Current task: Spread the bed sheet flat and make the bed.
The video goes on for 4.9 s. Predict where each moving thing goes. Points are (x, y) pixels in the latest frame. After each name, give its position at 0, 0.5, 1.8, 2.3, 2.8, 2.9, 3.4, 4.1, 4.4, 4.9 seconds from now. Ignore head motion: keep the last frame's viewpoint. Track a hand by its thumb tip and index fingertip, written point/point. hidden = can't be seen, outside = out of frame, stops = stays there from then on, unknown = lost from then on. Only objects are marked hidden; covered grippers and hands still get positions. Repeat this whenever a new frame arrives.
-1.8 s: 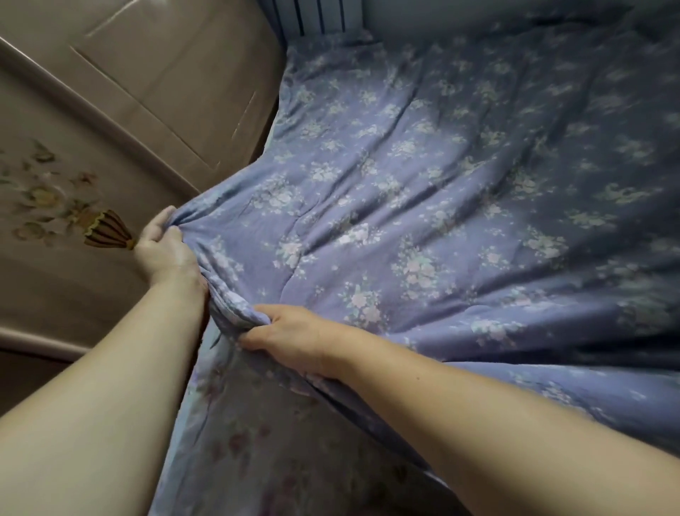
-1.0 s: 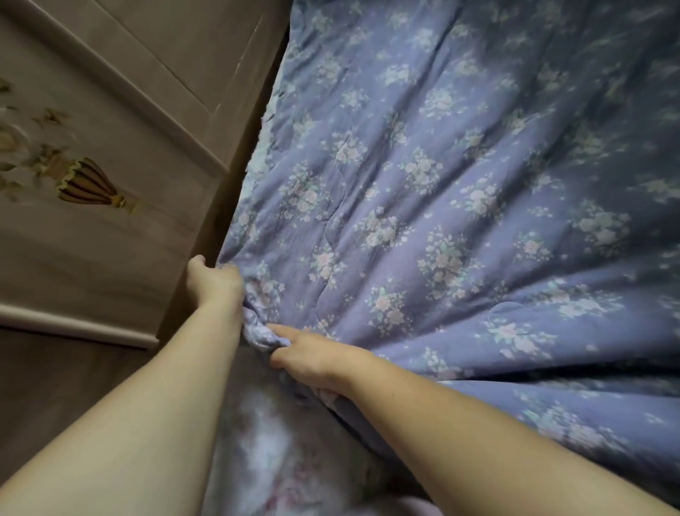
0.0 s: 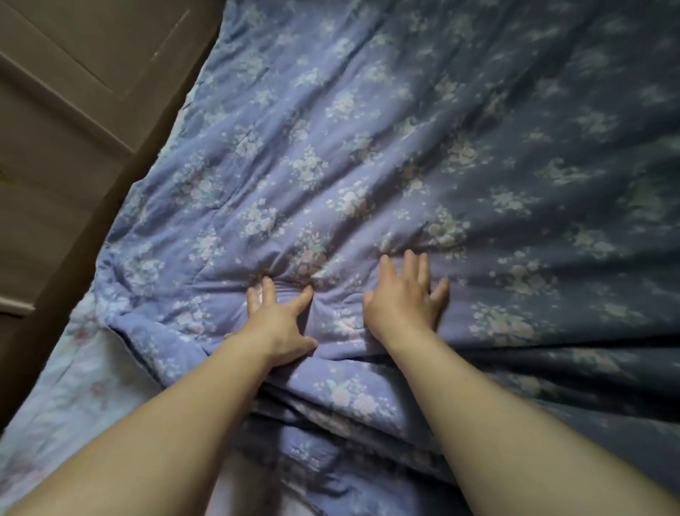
purple floral bed sheet: (404, 202) (363, 224) (393, 274) (389, 276) (405, 295) (407, 301) (440, 405) (301, 498) (276, 508) (234, 473)
left hand: (317, 340)/(310, 281) (316, 338)/(312, 280) (260, 379)/(268, 387) (221, 427)/(138, 434) (333, 464)/(337, 459) (306, 473)/(309, 456) outside/(202, 489) outside outside outside
right hand: (374, 284)/(385, 251) (354, 287)/(369, 251) (385, 416)/(400, 408) (369, 393)/(370, 413) (366, 378)/(377, 409) (364, 385)/(374, 409) outside outside outside outside

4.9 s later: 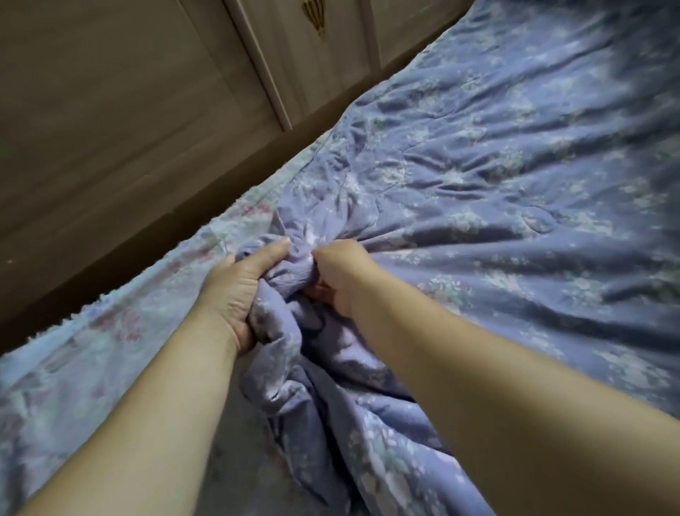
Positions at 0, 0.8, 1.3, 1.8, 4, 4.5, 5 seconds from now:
purple floral bed sheet: (499, 202) (442, 215) (446, 241) (494, 260) hidden (582, 374) (518, 372)
left hand: (293, 238)/(291, 247) (234, 247)/(257, 275) (220, 265)/(219, 267) (303, 369)/(310, 356) unknown
right hand: (306, 258)/(306, 254) (259, 257)/(269, 253) (262, 382)/(275, 363) (290, 283)/(287, 304) unknown

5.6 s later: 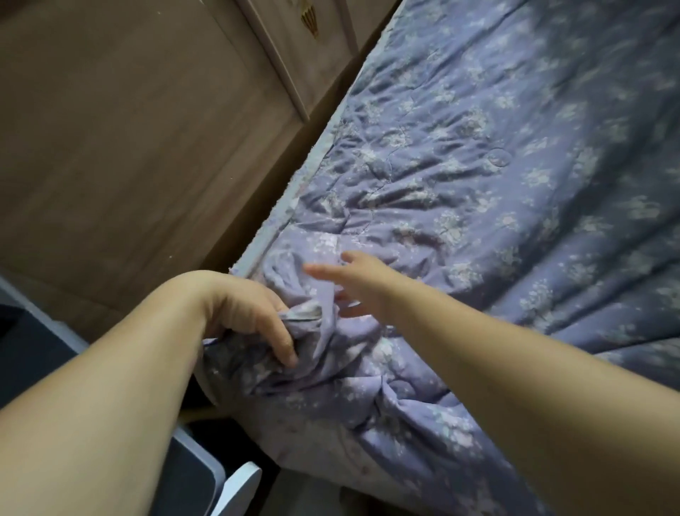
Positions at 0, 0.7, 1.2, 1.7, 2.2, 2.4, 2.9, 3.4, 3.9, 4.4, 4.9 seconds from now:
purple floral bed sheet: (499, 202) (457, 221) (442, 225) (405, 192) (380, 198) (368, 184) (373, 203) (373, 203) (477, 281) (464, 261) (462, 272)
left hand: (293, 379)/(291, 367) (232, 274)/(238, 274) (276, 322)/(252, 320) (259, 275)/(248, 278) (229, 284)/(210, 283) (206, 269)/(187, 268) (198, 279)/(196, 271) (320, 301)/(325, 292) (390, 430)/(392, 415) (409, 374)/(398, 346) (431, 390)/(401, 389)
right hand: (303, 267)/(332, 258) (256, 292)/(235, 255) (309, 241)/(308, 230) (285, 233)/(300, 226) (267, 208)/(268, 217) (244, 189)/(247, 197) (271, 219)/(268, 217) (380, 305)/(375, 307) (442, 496)/(436, 433) (479, 350)/(477, 363) (431, 401)/(409, 366)

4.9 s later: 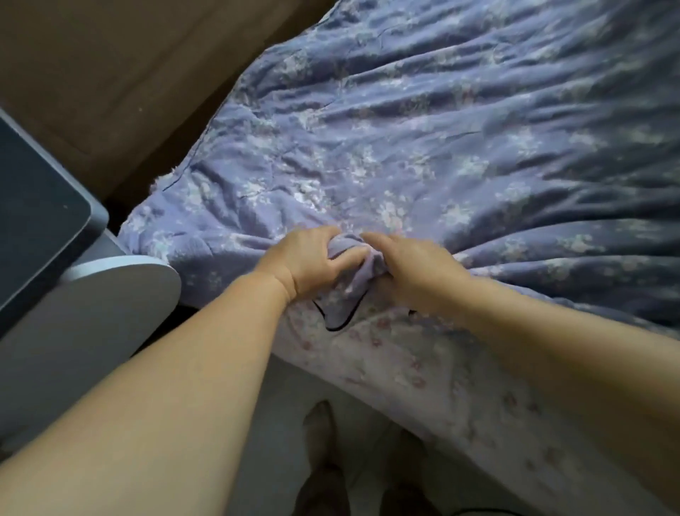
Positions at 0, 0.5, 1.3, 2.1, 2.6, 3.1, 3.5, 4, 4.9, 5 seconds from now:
purple floral bed sheet: (436, 160) (430, 162) (425, 188) (420, 225) (410, 234) (397, 230) (394, 233) (428, 236) (637, 216) (649, 216)
left hand: (368, 250)/(341, 252) (284, 282)/(294, 262) (283, 244)/(302, 253) (232, 311)/(169, 314) (292, 271)/(287, 232) (233, 270)/(205, 240) (225, 234)/(194, 232) (352, 253)/(329, 222) (607, 366)/(600, 360) (610, 379)/(609, 373)
right hand: (369, 268)/(355, 236) (328, 297)/(349, 310) (359, 275)/(349, 285) (297, 386)/(305, 377) (280, 413)/(283, 398) (296, 288)/(291, 283) (331, 286)/(326, 272) (482, 302)/(467, 283) outside outside

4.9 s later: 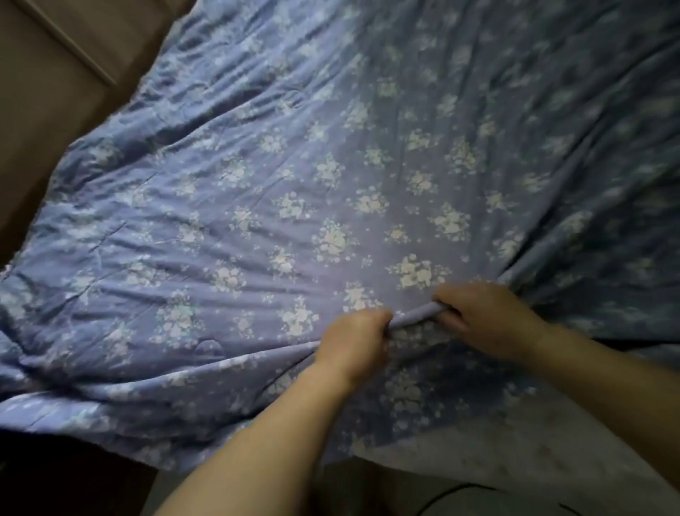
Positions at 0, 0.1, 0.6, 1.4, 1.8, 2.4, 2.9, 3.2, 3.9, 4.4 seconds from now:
purple floral bed sheet: (361, 202) (367, 200) (390, 204) (558, 143) (574, 142) (598, 142) (597, 139) (626, 125) (642, 122) (628, 138)
left hand: (383, 326)/(384, 323) (386, 336)/(392, 331) (351, 330)/(359, 327) (667, 342)/(627, 283) (604, 294)/(616, 298) (599, 312)/(609, 309) outside outside outside (628, 184)/(597, 160)
right hand: (427, 301)/(441, 310) (429, 308)/(443, 314) (540, 318)/(540, 280) (627, 286)/(615, 296) outside/(664, 246) outside outside outside outside outside

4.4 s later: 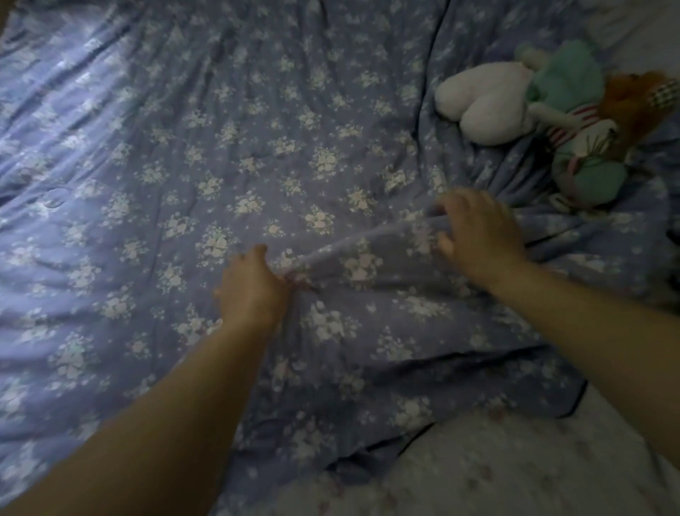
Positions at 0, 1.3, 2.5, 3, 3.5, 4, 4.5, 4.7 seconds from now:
purple floral bed sheet: (287, 223) (221, 343) (259, 451) (292, 463) (330, 460) (421, 453) (439, 432) (436, 442)
left hand: (288, 272)/(268, 248) (309, 512)/(303, 481) outside outside outside outside outside outside
right hand: (436, 227)/(436, 205) outside outside outside outside outside outside outside

